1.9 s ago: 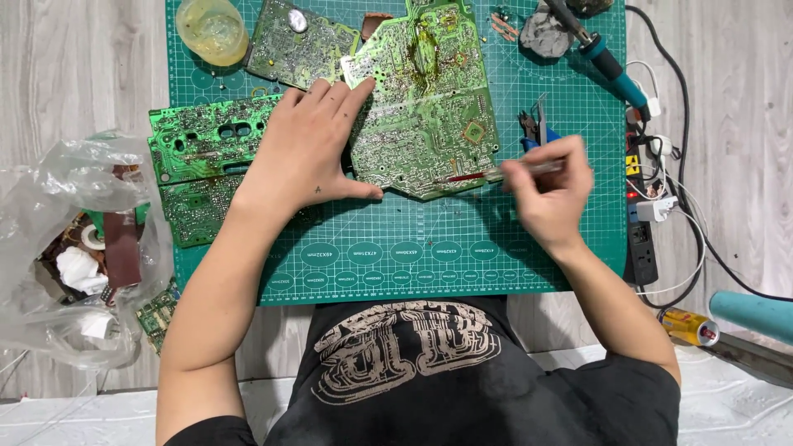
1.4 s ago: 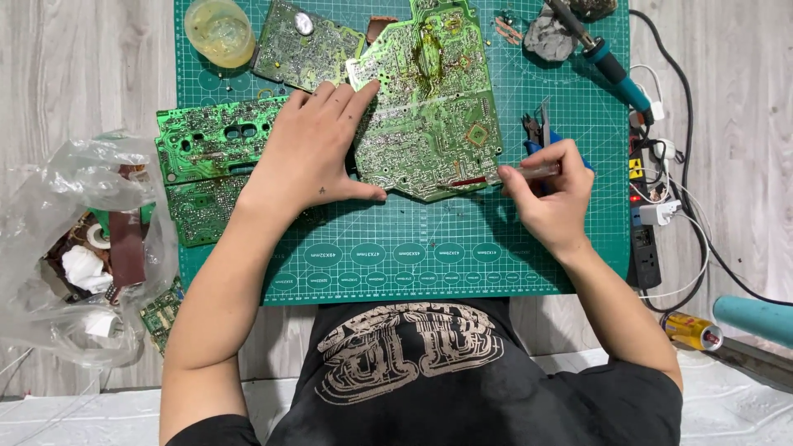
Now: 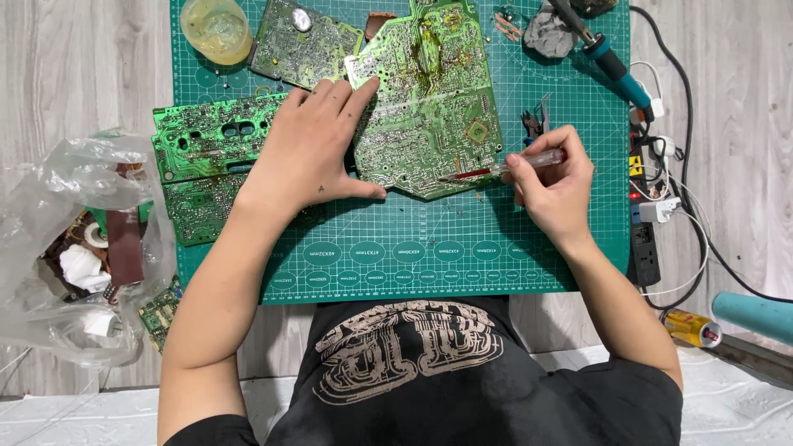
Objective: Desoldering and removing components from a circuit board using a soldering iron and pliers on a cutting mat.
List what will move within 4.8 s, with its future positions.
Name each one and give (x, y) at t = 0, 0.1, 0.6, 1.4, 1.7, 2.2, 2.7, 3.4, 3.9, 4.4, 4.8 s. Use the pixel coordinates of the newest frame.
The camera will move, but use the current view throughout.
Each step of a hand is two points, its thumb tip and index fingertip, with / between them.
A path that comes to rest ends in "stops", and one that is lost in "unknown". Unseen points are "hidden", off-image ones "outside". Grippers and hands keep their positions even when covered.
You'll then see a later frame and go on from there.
clear-handled screwdriver with red shaft: (501, 168) (498, 170) (499, 168) (499, 167) (497, 171) (499, 171) (507, 164) (510, 166) (498, 169) (503, 168) (517, 166)
right hand: (509, 161)/(534, 153) (506, 161)/(530, 153) (507, 158)/(535, 149) (506, 162)/(530, 148) (506, 169)/(529, 153) (507, 171)/(531, 155) (515, 168)/(540, 153) (518, 168)/(544, 152) (507, 173)/(527, 155) (512, 170)/(535, 152) (525, 167)/(549, 149)

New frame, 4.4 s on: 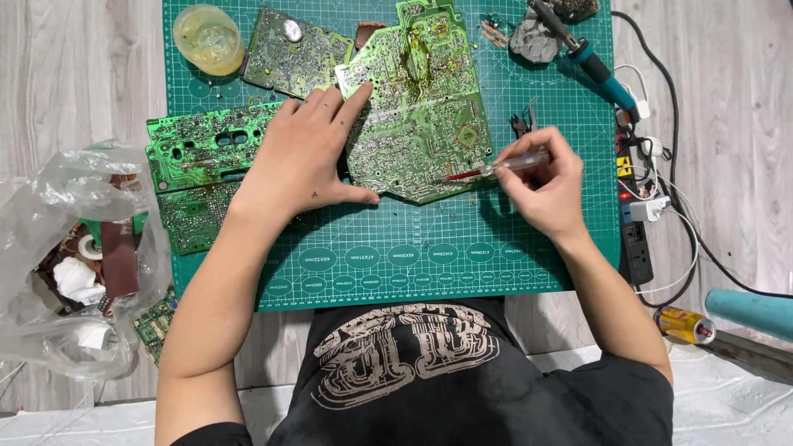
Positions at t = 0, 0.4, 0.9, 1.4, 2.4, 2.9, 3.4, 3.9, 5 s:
clear-handled screwdriver with red shaft: (491, 170) (505, 167) (491, 171) (510, 164) (509, 166) (523, 158) (533, 154) (501, 169) (485, 177)
right hand: (501, 172)/(521, 153) (513, 168)/(534, 150) (504, 172)/(523, 153) (517, 165)/(541, 147) (519, 165)/(543, 148) (524, 163)/(550, 146) (534, 158)/(568, 138) (512, 172)/(535, 156) (504, 168)/(507, 159)

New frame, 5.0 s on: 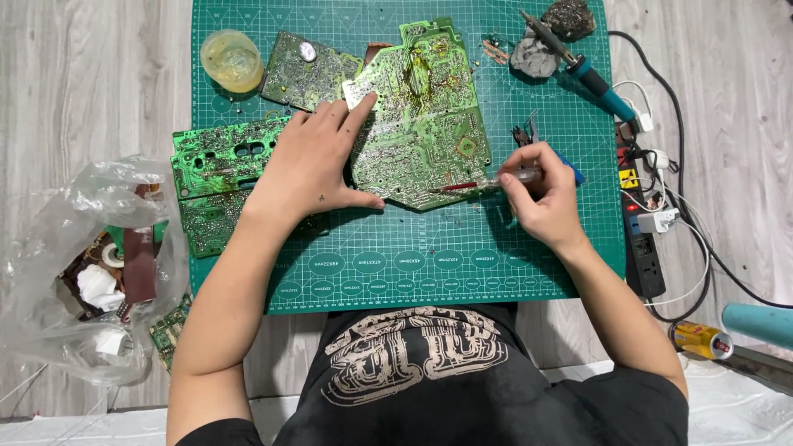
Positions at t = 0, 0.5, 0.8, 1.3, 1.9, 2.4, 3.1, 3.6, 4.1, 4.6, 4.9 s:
clear-handled screwdriver with red shaft: (487, 183) (491, 182) (491, 182) (488, 185) (488, 183) (488, 184) (488, 185) (493, 178) (497, 179) (484, 152) (496, 151)
left hand: (384, 208)/(374, 94) (385, 208)/(373, 96) (383, 208)/(373, 96) (379, 206)/(371, 88) (380, 208)/(370, 89) (380, 208)/(371, 89) (382, 208)/(371, 90) (382, 207)/(370, 90) (380, 206)/(371, 89) (371, 209)/(374, 94) (359, 157)/(360, 100)
right hand: (505, 175)/(508, 165) (510, 172)/(515, 157) (513, 172)/(520, 157) (506, 181)/(514, 157) (506, 179)/(515, 154) (504, 182)/(513, 156) (505, 182)/(512, 155) (511, 174)/(520, 155) (514, 173)/(525, 148) (507, 144)/(514, 125) (510, 149)/(526, 136)

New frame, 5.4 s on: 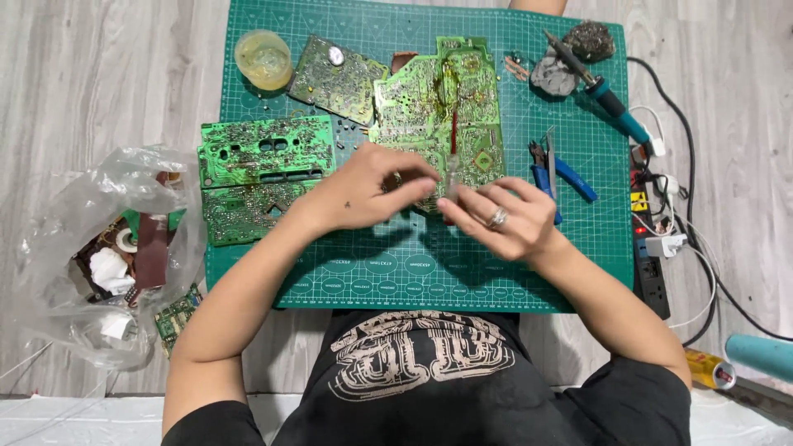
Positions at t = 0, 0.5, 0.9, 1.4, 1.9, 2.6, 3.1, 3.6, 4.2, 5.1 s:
clear-handled screwdriver with red shaft: (452, 167) (402, 114) (393, 105) (400, 104) (391, 99) (399, 111) (408, 140) (408, 153) (396, 161) (393, 165)
teal soldering iron: (603, 93) (603, 93) (597, 96) (603, 94) (585, 108) (557, 141) (567, 152) (556, 162) stops
left hand: (427, 180)/(439, 181) (404, 136)/(414, 136) (392, 112)/(395, 105) (392, 115)/(391, 102) (387, 109)/(385, 97) (391, 118)/(392, 110) (404, 143)/(403, 133) (409, 155)/(402, 145) (396, 162)/(385, 151) (393, 167)/(384, 154)
right hand: (447, 204)/(440, 202) (532, 127)/(537, 109) (595, 112)/(610, 101) (597, 105)/(610, 74) (593, 106)/(598, 93) (569, 123)/(572, 122) (550, 138)/(570, 147) (531, 152)/(550, 160) stops

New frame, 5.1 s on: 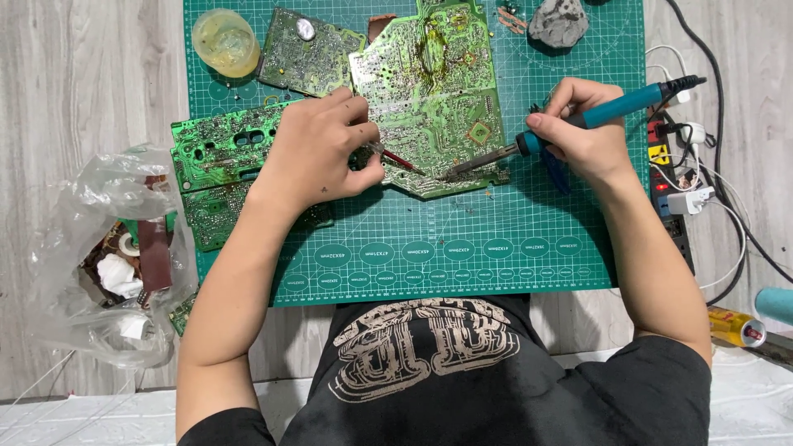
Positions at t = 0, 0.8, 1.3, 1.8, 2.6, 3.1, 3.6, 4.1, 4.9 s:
teal soldering iron: (558, 131) (558, 128) (557, 130) (560, 129) (565, 125) (568, 123) (572, 120) (572, 118) (577, 116)
right hand: (530, 121)/(552, 127) (532, 118)/(554, 125) (530, 119)/(551, 125) (533, 118)/(555, 125) (537, 116)/(559, 124) (540, 113)/(563, 120) (546, 105)/(566, 118) (552, 103)/(570, 116) (555, 101)/(575, 113)

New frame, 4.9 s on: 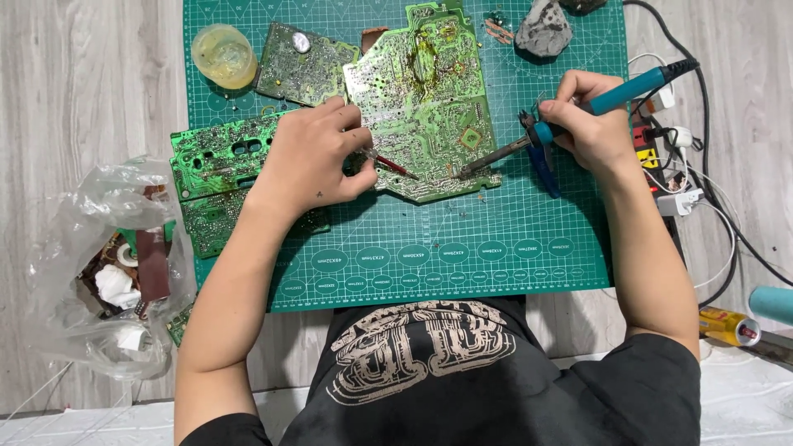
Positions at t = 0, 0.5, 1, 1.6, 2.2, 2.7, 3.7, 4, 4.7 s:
teal soldering iron: (566, 119) (567, 117) (567, 116) (573, 110) (575, 109) (586, 87) (580, 93) (581, 95) (590, 94)
left hand: (370, 156)/(359, 143) (370, 156)/(360, 140) (370, 153)/(360, 138) (367, 150)/(360, 138) (365, 144)/(362, 134) (366, 148)/(361, 137) (369, 138)/(358, 132) stops
right hand: (544, 105)/(564, 117) (542, 103)/(562, 115) (546, 101)/(564, 113) (552, 94)/(572, 105) (549, 93)/(565, 103) (609, 48)/(585, 70) (587, 60)/(586, 90) (591, 60)/(589, 92) (599, 57)/(596, 90)

